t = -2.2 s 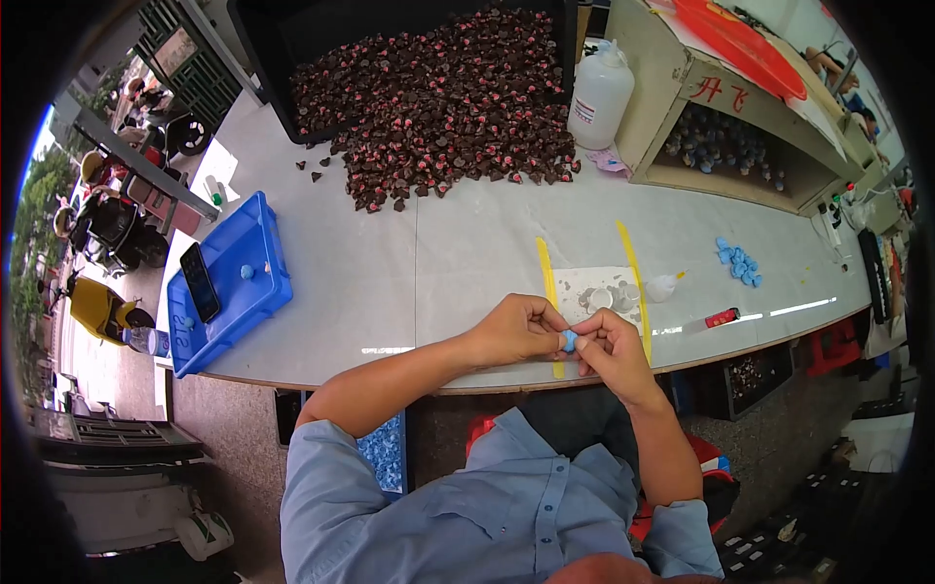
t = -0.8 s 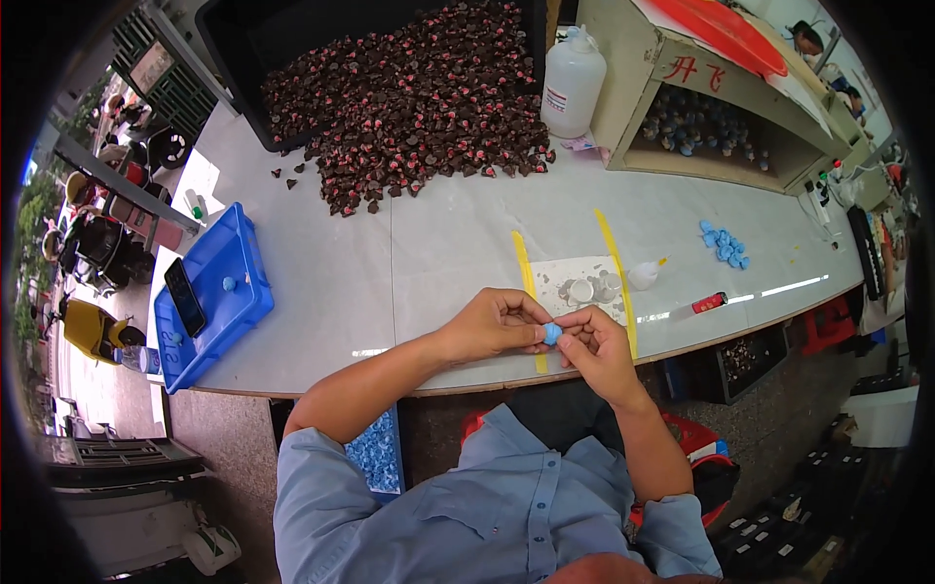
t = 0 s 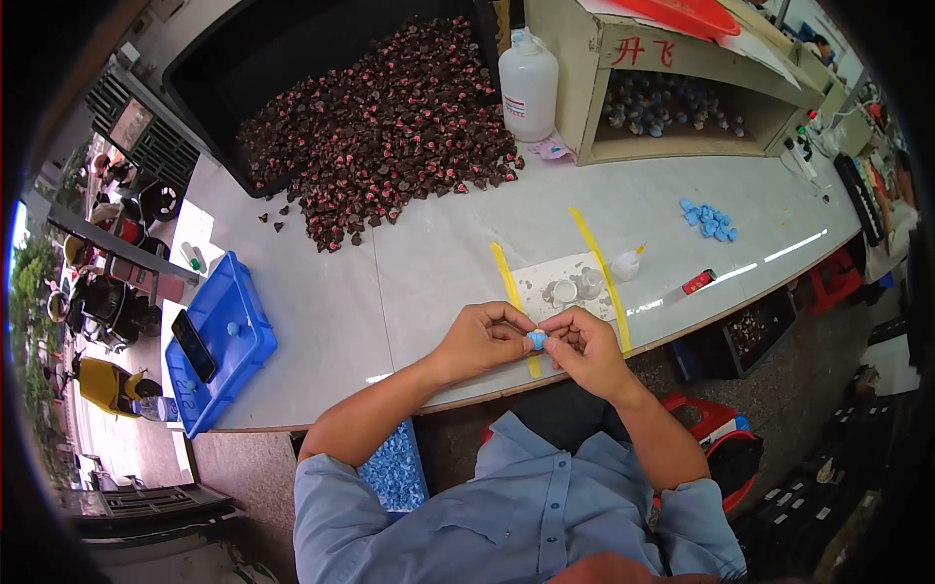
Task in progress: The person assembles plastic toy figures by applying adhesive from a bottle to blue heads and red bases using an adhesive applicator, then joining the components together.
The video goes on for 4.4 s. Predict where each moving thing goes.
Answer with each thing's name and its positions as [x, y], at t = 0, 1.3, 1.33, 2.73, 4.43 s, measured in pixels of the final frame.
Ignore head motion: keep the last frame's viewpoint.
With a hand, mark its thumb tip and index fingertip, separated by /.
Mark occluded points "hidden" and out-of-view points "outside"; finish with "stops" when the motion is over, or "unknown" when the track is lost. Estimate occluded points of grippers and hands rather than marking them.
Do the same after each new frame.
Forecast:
left hand: [532, 340]/[532, 329] [531, 341]/[532, 332] [531, 340]/[532, 332] [527, 321]/[529, 317] [533, 334]/[546, 316]

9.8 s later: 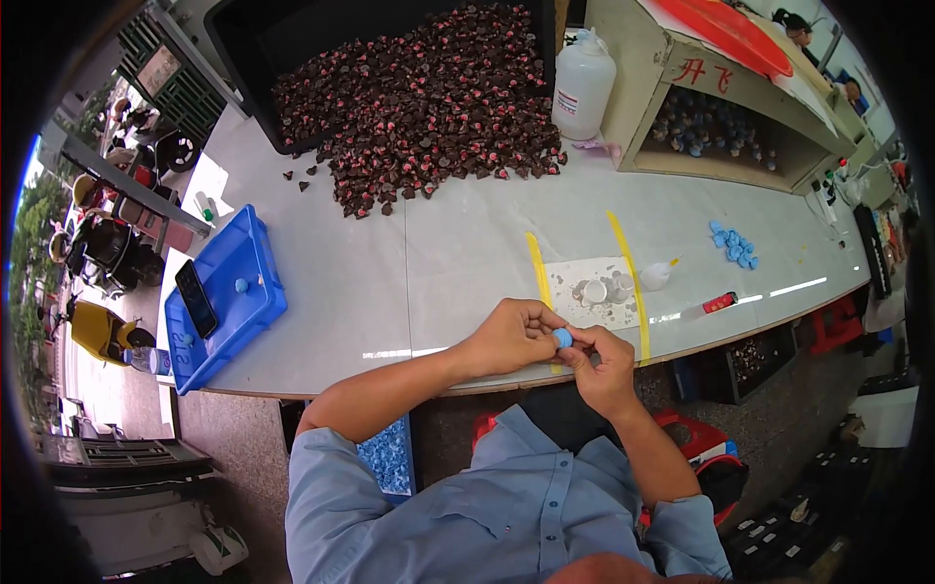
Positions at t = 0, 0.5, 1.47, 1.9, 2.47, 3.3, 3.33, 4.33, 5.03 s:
left hand: [557, 338]/[565, 330] [564, 331]/[572, 323] [558, 334]/[560, 309] [557, 336]/[557, 307] [555, 340]/[552, 308] [555, 342]/[548, 314] stops

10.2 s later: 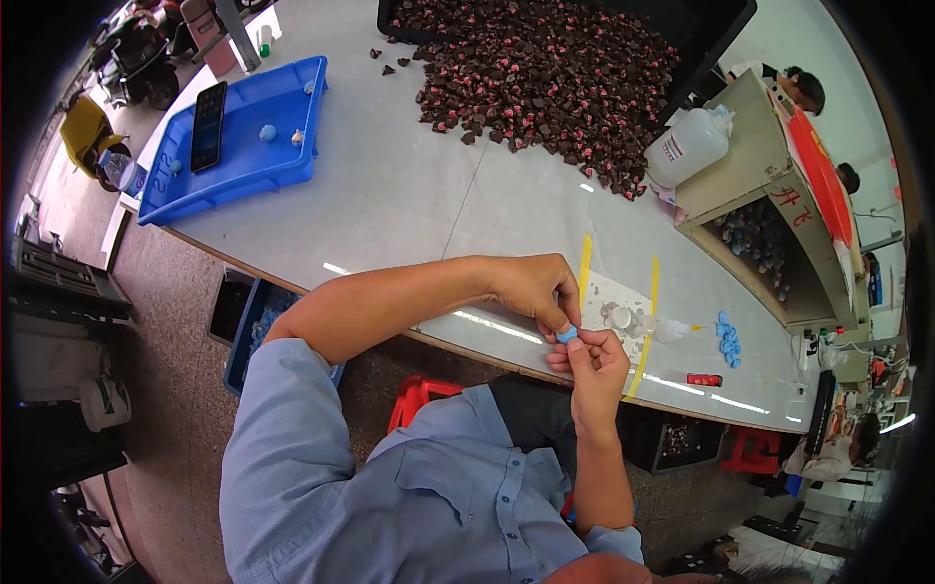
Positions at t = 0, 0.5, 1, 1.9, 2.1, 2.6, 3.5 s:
small blue plastic toy head: [567, 333] [568, 331] [570, 332] [589, 321] [590, 320] [594, 321] [583, 323]
left hand: [566, 332]/[572, 327] [570, 330]/[574, 325] [569, 333]/[573, 326] [589, 314]/[595, 313] [593, 311]/[600, 312] [587, 325]/[605, 312] [578, 343]/[597, 319]
right hand: [575, 337]/[575, 335] [576, 335]/[576, 333] [576, 336]/[576, 330] [600, 329]/[597, 327] [596, 330]/[594, 328] [595, 330]/[596, 327] [590, 333]/[583, 321]

